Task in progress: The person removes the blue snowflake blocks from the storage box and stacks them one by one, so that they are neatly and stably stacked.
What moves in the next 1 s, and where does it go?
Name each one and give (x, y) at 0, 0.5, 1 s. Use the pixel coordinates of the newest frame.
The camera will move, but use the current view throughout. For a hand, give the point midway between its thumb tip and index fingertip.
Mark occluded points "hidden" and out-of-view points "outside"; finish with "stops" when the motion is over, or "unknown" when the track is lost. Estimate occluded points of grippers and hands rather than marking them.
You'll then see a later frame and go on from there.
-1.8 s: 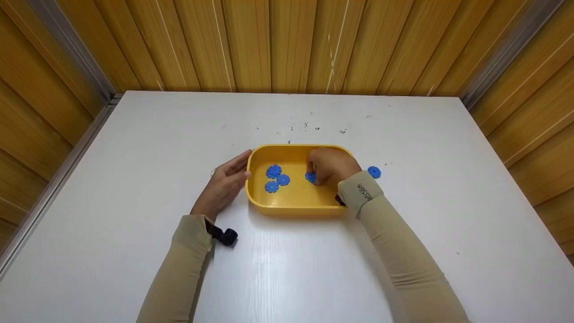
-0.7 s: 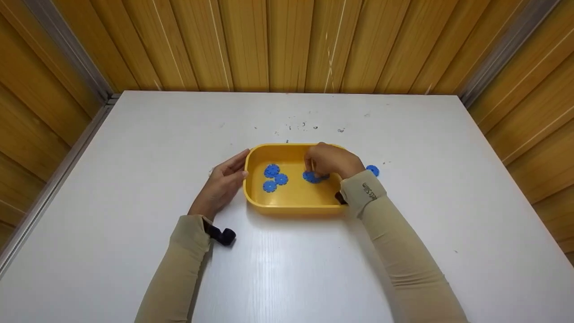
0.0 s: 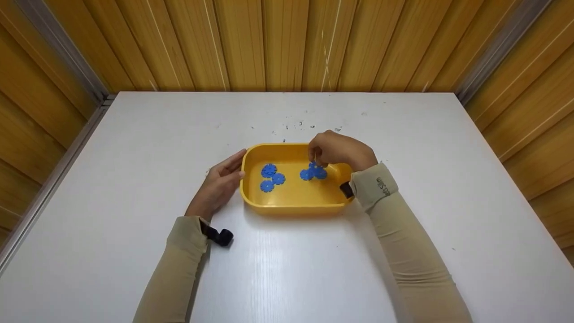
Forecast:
blue snowflake block: (315, 167) (326, 159) (342, 155)
right hand: (321, 167) (332, 158) (347, 154)

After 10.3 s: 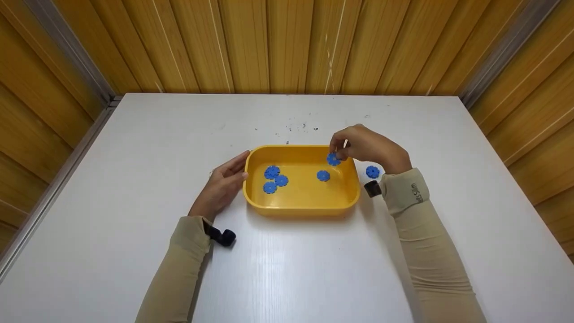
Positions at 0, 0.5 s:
blue snowflake block: (334, 159) (350, 157)
right hand: (340, 160) (356, 158)

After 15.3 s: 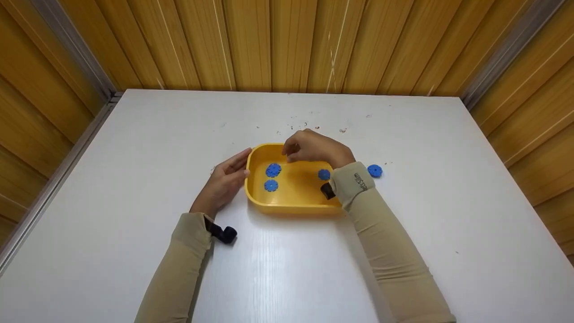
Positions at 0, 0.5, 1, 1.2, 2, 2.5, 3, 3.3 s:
blue snowflake block: (274, 169) (272, 169) (272, 175) (273, 177) (281, 178) (289, 178) (301, 171) (313, 163)

